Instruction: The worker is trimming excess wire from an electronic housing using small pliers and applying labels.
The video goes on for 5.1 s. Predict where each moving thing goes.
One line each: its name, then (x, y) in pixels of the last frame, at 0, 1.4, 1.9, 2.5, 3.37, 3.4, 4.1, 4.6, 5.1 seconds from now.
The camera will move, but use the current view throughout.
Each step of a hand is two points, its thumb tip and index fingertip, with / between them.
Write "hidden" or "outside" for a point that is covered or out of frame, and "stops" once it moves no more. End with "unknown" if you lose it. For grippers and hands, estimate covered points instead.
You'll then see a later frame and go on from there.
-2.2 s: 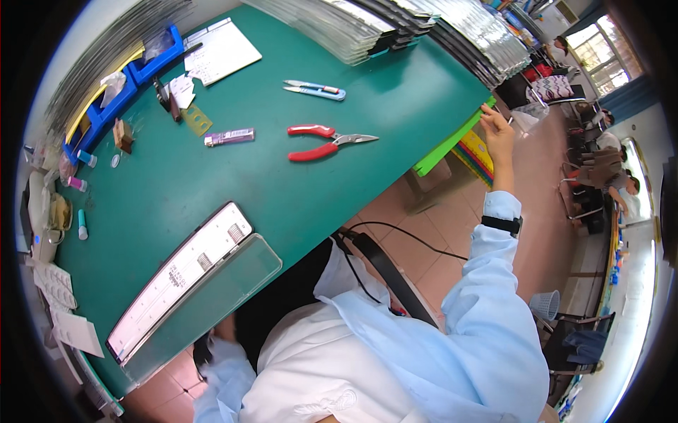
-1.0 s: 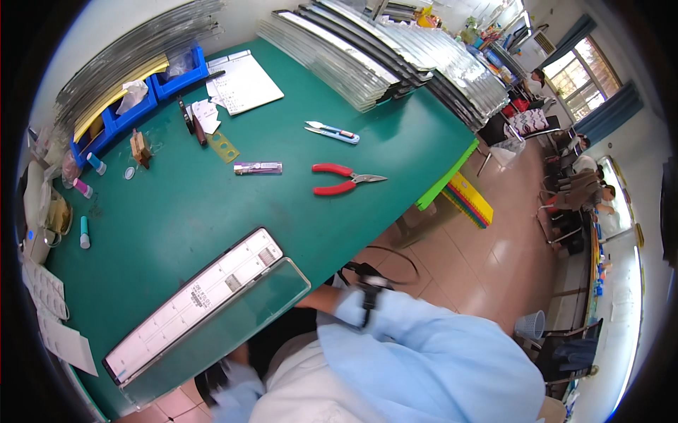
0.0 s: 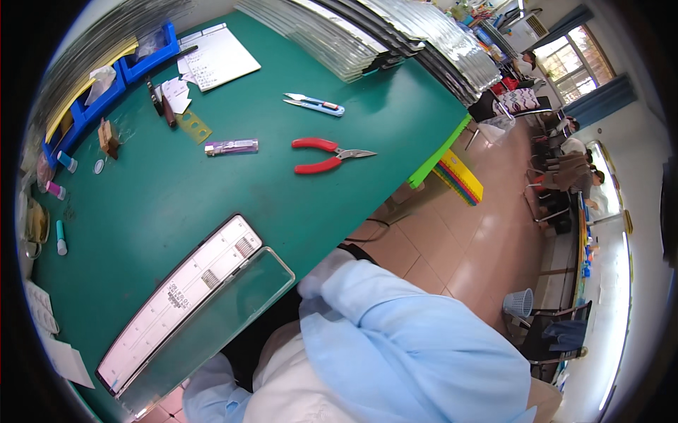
right hand: (259, 283)/(251, 261) (310, 284)/(309, 267) (457, 136)/(458, 125) (459, 138)/(458, 132) (459, 138)/(462, 138) (458, 138)/(462, 138) (503, 151)/(510, 150) unknown

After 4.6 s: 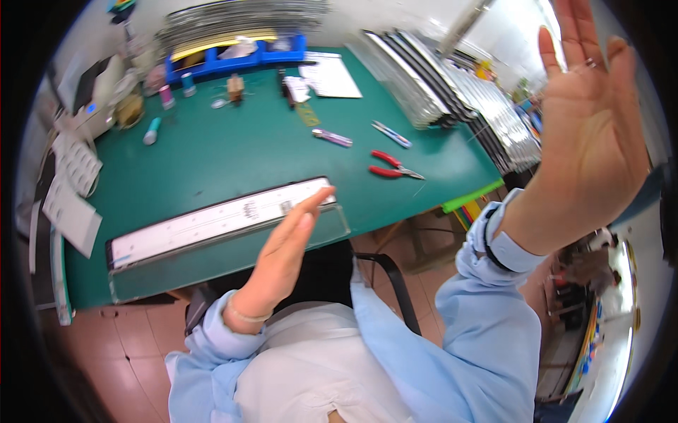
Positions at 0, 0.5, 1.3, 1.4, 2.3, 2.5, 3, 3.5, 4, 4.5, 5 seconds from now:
long black case with white insert and clear lid: (220, 225) (220, 225) (220, 225) (220, 225) (274, 220) (269, 230) (264, 234) (281, 212) (280, 210) (281, 211) (280, 225)
thin fishing line with hook: hidden (205, 281) (235, 238) (227, 241) hidden hidden hidden (164, 242) (163, 245) (162, 242) hidden
left hand: (305, 214)/(330, 193) (188, 275)/(206, 287) (234, 245)/(245, 245) (230, 250)/(241, 252) (161, 288)/(152, 253) (157, 290)/(156, 262) (164, 290)/(158, 262) (172, 284)/(164, 260) (172, 283)/(163, 261) (171, 284)/(162, 260) (168, 280)/(163, 241)
right hand: (627, 69)/(619, 52) (401, 58)/(398, 60) (239, 238)/(237, 235) (233, 240)/(231, 239) (172, 225)/(170, 225) (162, 235)/(165, 230) (163, 242)/(164, 237) (172, 233)/(169, 236) (164, 236)/(169, 236) (165, 235)/(170, 236) (167, 233)/(168, 228)

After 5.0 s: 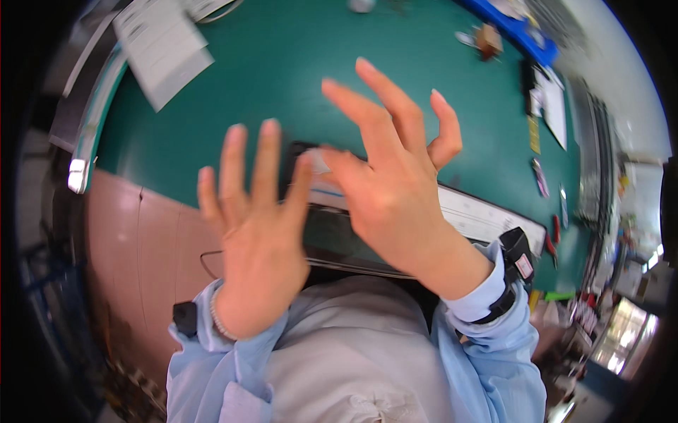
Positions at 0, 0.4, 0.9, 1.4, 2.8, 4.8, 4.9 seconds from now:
long black case with white insert and clear lid: (436, 214) (387, 200) (388, 201) (388, 201) (384, 201) (391, 218) (393, 218)
left hand: (285, 218)/(309, 162) (183, 183)/(216, 132) (182, 182)/(213, 131) (190, 181)/(219, 131) (460, 282)/(487, 214) (452, 292)/(483, 226) (452, 293)/(482, 224)
right hand: (337, 168)/(341, 161) (541, 159)/(542, 156) (503, 139)/(508, 132) (500, 137)/(505, 136) (541, 236)/(559, 212) (593, 289)/(586, 231) (592, 288)/(585, 230)

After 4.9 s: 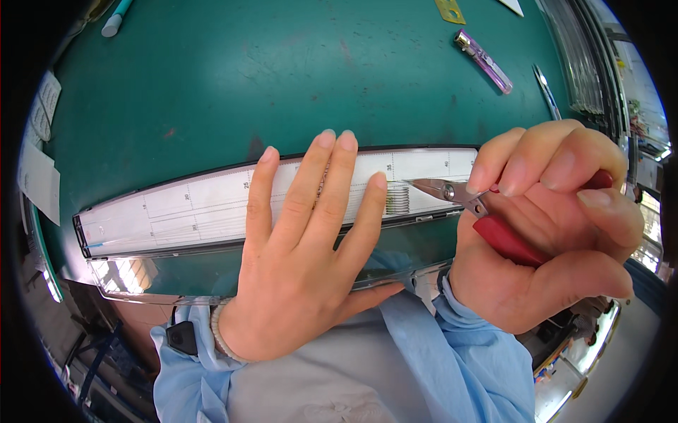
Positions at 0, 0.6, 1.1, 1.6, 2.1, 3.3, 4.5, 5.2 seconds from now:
red-handled pliers: (492, 203) (487, 199) (559, 195) outside (534, 13) (515, 185) (512, 199) (514, 196)
long black case with white insert and clear lid: (282, 201) (279, 203) (261, 195) (255, 188) (239, 190) (259, 199) (264, 203) (265, 202)
left hand: (377, 286)/(378, 182) (377, 287)/(367, 178) (380, 280)/(362, 177) (391, 272)/(361, 178) (351, 273)/(320, 181) (415, 293)/(407, 179) (418, 302)/(408, 186) (419, 304)/(399, 183)
right hand: (613, 328)/(615, 194) (624, 313)/(618, 179) unknown

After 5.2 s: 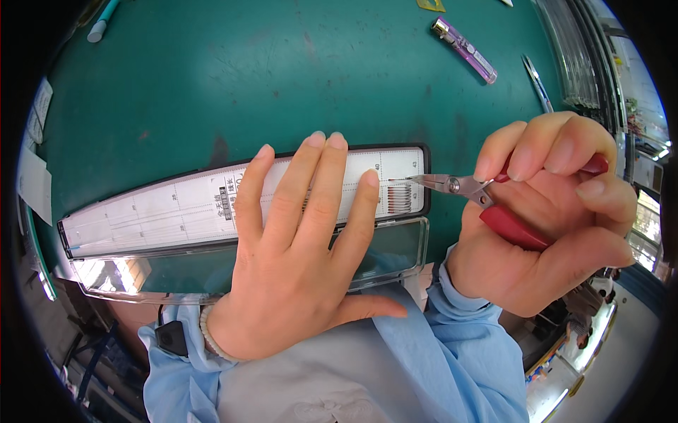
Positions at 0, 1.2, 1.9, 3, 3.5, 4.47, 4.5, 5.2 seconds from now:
red-handled pliers: (492, 194) (562, 178) (518, 147) stops
long black case with white insert and clear lid: (237, 201) (222, 124) stops
thin fishing line with hook: hidden hidden hidden hidden hidden (131, 205) (136, 201) (114, 237)
left hand: (395, 308)/(368, 180) (366, 338)/(350, 257) (274, 237)/(326, 218) (287, 245)/(335, 228) (362, 330)/(424, 315) (113, 246)/(111, 233) (116, 245)/(113, 228) (80, 257)/(61, 258)
right hand: (636, 316)/(630, 188) (599, 163)/(581, 133) (576, 230)/(577, 229) (574, 212)/(574, 215) unknown

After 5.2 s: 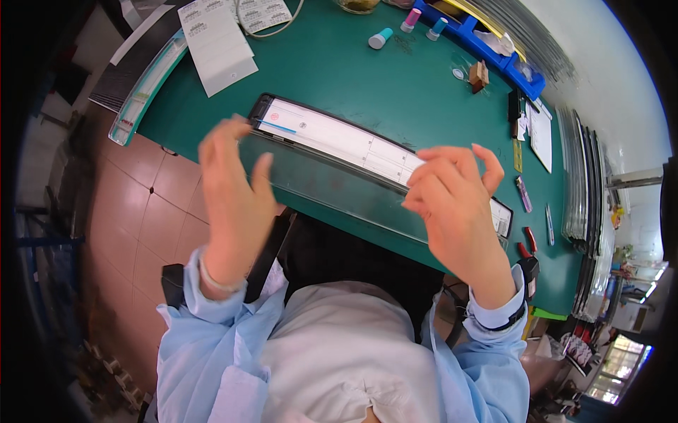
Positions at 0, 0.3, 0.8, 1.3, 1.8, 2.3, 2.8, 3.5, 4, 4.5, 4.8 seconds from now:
long black case with white insert and clear lid: (388, 162) (406, 190) (426, 198) (430, 201) (393, 199) (375, 203) (368, 195) (385, 196) (366, 200) (382, 203) (384, 206)
thin fishing line with hook: (324, 171) (309, 172) (310, 161) (306, 161) hidden hidden hidden hidden hidden hidden hidden
left hand: (252, 150)/(245, 128) (262, 181)/(258, 177) (283, 211)/(300, 176) (285, 213)/(302, 177) (255, 199)/(278, 149) (209, 172)/(243, 128) (207, 168)/(236, 125) (244, 156)/(258, 125) (425, 240)/(454, 216) (446, 272)/(465, 216) (439, 283)/(465, 217)
right hand: (416, 198)/(421, 201) (359, 167)/(362, 168) (320, 153)/(328, 161) (319, 155)/(325, 161) (391, 162)/(384, 141) (484, 171)/(482, 166) (457, 152)/(461, 145) (496, 225)/(506, 208) (473, 222)/(475, 216) (514, 244)/(539, 214) (521, 248)/(538, 223)

